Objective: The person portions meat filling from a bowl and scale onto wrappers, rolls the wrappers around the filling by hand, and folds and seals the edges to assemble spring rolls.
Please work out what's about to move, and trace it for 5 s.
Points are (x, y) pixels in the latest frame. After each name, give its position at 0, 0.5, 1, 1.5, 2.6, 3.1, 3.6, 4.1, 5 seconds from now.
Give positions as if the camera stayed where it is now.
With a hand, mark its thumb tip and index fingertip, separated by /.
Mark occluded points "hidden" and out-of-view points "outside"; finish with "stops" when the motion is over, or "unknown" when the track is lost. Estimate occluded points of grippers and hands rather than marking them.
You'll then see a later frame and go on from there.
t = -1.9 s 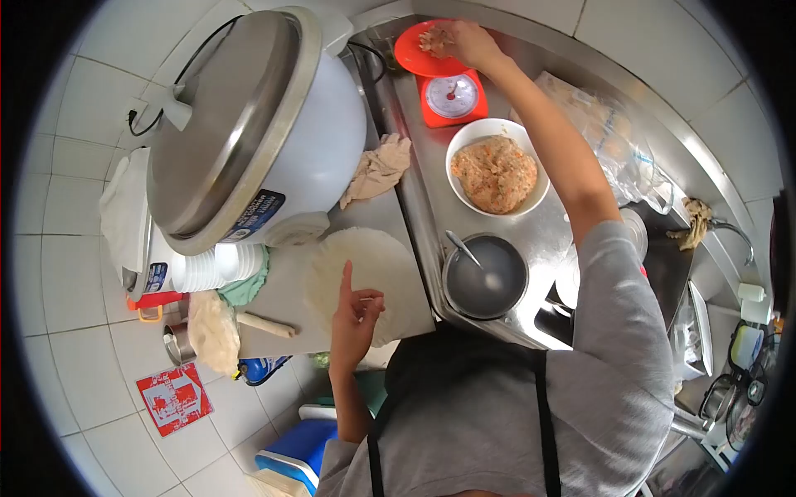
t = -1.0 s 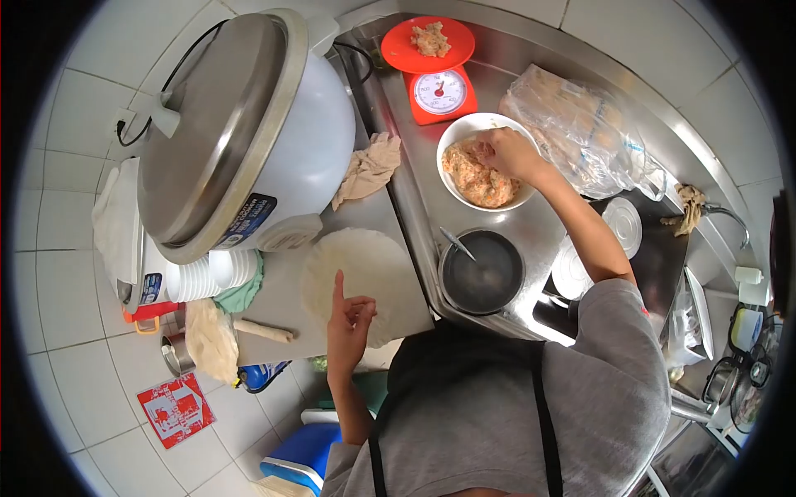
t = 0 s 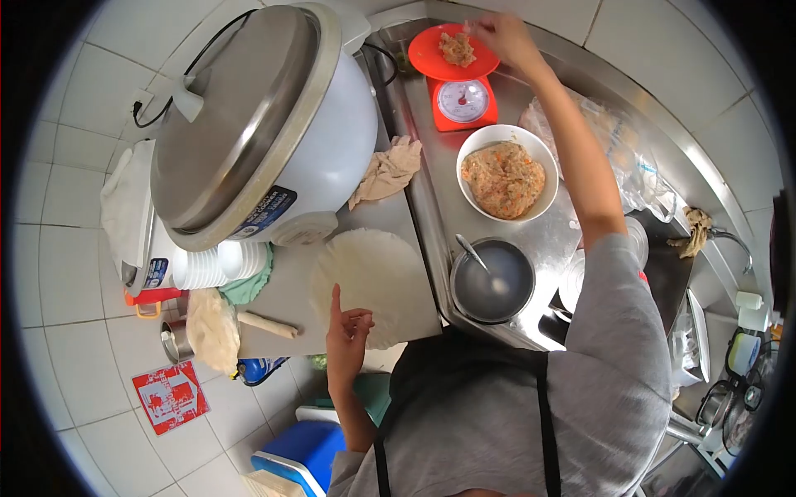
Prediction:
portion of meat filling: (456, 50) (456, 50) (456, 50) (479, 42) (398, 269) (367, 271) (354, 302) (340, 303) (373, 305)
left hand: (368, 317)/(334, 286) (380, 311)/(350, 275) (372, 318)/(344, 285) (354, 329)/(325, 299) (382, 243)/(396, 244) (347, 247)/(360, 245) (329, 282)/(345, 278) (306, 297)/(330, 281) (371, 319)/(363, 285)
right hand: (471, 35)/(471, 32) (511, 89)/(508, 85) (452, 21)/(457, 20) (479, 26)/(464, 25) (497, 125)/(498, 119) (491, 126)/(497, 122) (353, 310)/(358, 269) (344, 299)/(342, 293) (382, 311)/(363, 293)

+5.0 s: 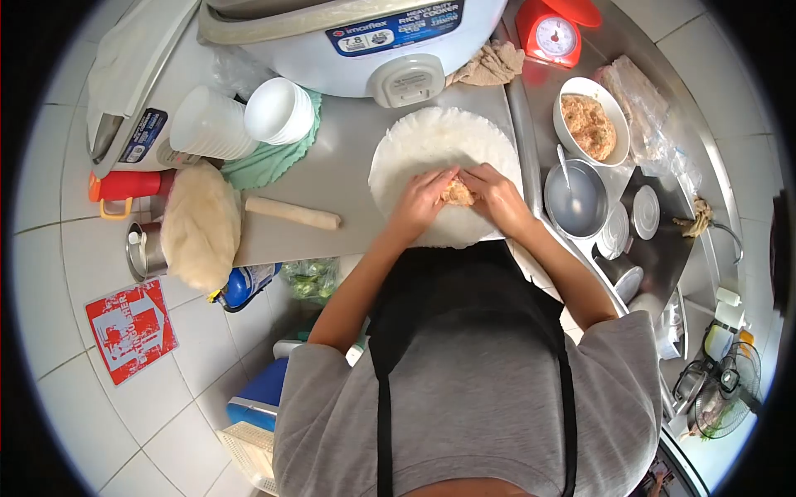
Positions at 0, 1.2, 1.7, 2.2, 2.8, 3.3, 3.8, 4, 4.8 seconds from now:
left hand: (452, 210)/(453, 166) (459, 206)/(461, 173) (438, 206)/(444, 178) (455, 199)/(458, 176) (460, 198)/(461, 173) (427, 204)/(433, 177) (462, 197)/(464, 170) (469, 197)/(474, 172) (493, 202)/(492, 177)
right hand: (470, 200)/(458, 173) (473, 196)/(464, 180) (479, 197)/(470, 175) (465, 199)/(459, 174) (476, 195)/(469, 175) (450, 202)/(447, 176) (473, 196)/(472, 165) (481, 199)/(478, 174) (508, 194)/(502, 174)

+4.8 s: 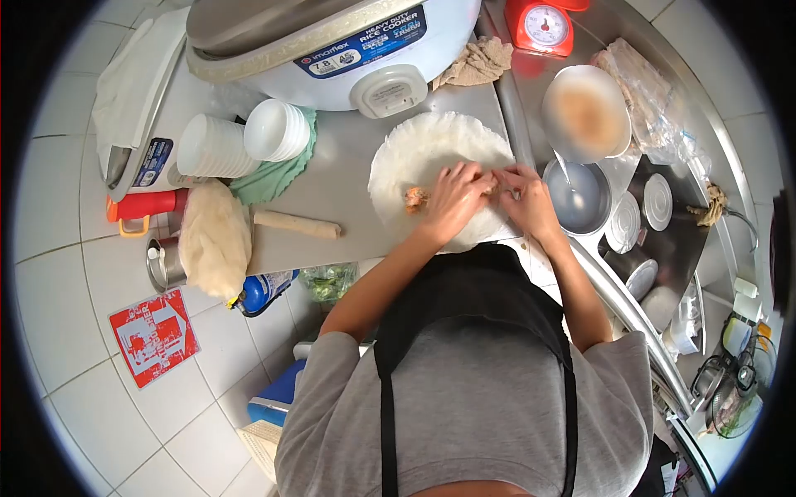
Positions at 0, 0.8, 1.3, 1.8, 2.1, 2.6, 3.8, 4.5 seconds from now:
portion of meat filling: (455, 193) (438, 196) (443, 196) (451, 193) (456, 193) (456, 193) (452, 194) (445, 196)
left hand: (487, 204)/(485, 178) (419, 216)/(418, 187) (415, 218)/(415, 190) (448, 208)/(451, 182) (460, 204)/(459, 180) (475, 205)/(471, 183) (475, 201)/(470, 182) (418, 215)/(418, 191)
right hand: (501, 195)/(494, 174) (447, 207)/(439, 183) (423, 212)/(416, 187) (460, 204)/(452, 181) (474, 199)/(465, 181) (486, 200)/(476, 176) (512, 186)/(500, 175) (432, 210)/(426, 193)

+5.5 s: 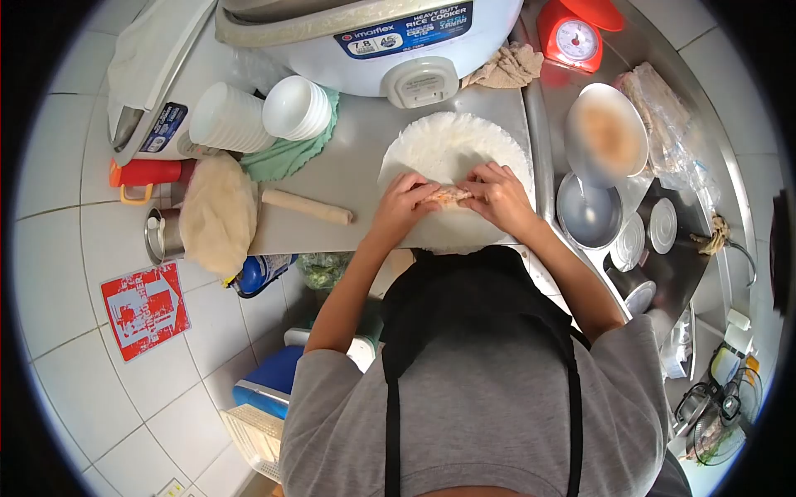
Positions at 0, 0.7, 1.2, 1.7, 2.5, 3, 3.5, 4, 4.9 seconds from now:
left hand: (437, 207)/(439, 185) (486, 208)/(487, 184) (505, 206)/(503, 187) (448, 208)/(446, 188) (410, 210)/(412, 187) (421, 218)/(421, 185) (454, 210)/(454, 188) (485, 210)/(483, 183) (504, 205)/(506, 175)
right hand: (466, 205)/(462, 188) (505, 205)/(495, 182) (522, 196)/(515, 182) (525, 206)/(510, 182) (428, 206)/(427, 191) (476, 196)/(480, 160) (496, 206)/(490, 184) (503, 208)/(498, 183) (507, 215)/(513, 182)

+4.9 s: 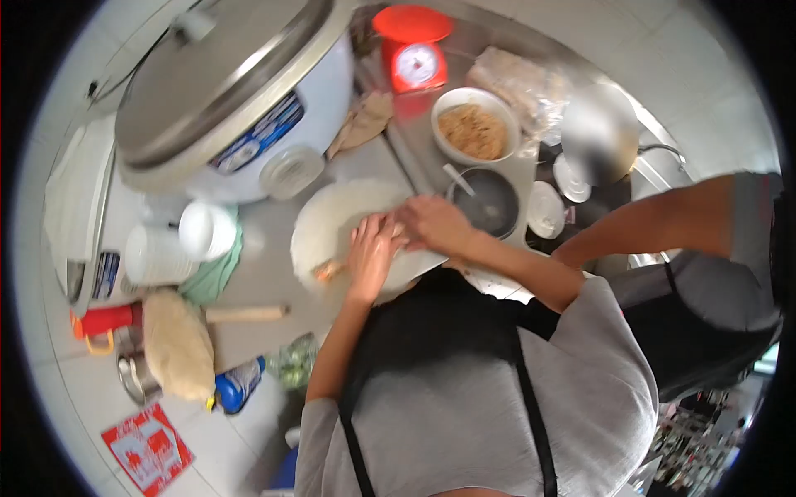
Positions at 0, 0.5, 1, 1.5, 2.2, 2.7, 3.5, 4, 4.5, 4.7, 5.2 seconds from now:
round spring roll wrapper: (357, 240) (357, 240) (357, 240) (356, 242) (340, 226) (350, 228) stops
left hand: (402, 240)/(392, 215) (394, 246)/(384, 228) (335, 279)/(329, 260) (321, 285)/(296, 262) (350, 254)/(339, 232) (356, 191)/(357, 190) stops
right hand: (409, 247)/(401, 217) (399, 240)/(385, 223) (400, 240)/(389, 224) (405, 280)/(389, 271) (365, 215)/(360, 203) (386, 233)/(375, 217) (397, 235)/(386, 221) (360, 253)/(346, 236) (339, 267)/(321, 252) (368, 248)/(356, 232) (398, 240)/(390, 224)

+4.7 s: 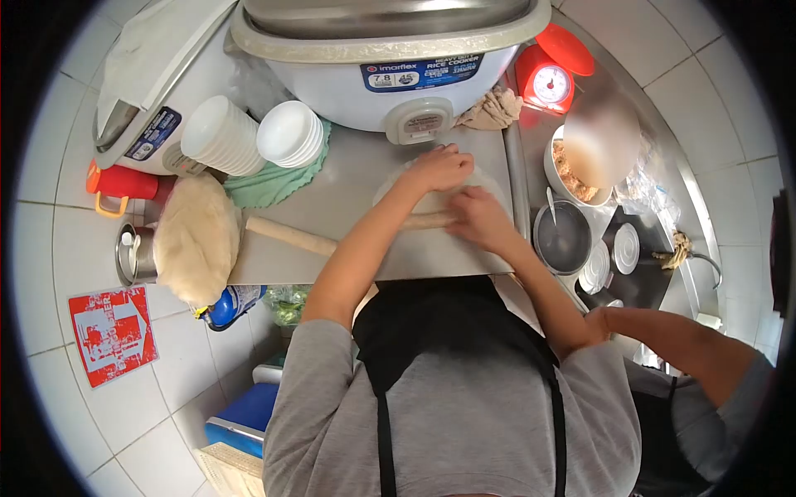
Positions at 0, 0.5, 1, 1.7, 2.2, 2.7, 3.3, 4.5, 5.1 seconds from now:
left hand: (466, 166)/(465, 170) (469, 169)/(466, 169) (468, 170)/(466, 169) (465, 169)/(465, 170) (465, 167)/(466, 170) (464, 169)/(464, 171) (467, 169)/(466, 170) (467, 173)/(466, 170) (447, 196)/(447, 190)
right hand: (454, 229)/(450, 209) (484, 235)/(483, 217) (459, 234)/(458, 217) (418, 232)/(414, 215) (396, 235)/(395, 214) (453, 235)/(446, 219) (486, 234)/(483, 217) (448, 236)/(446, 220) (455, 235)/(451, 220)

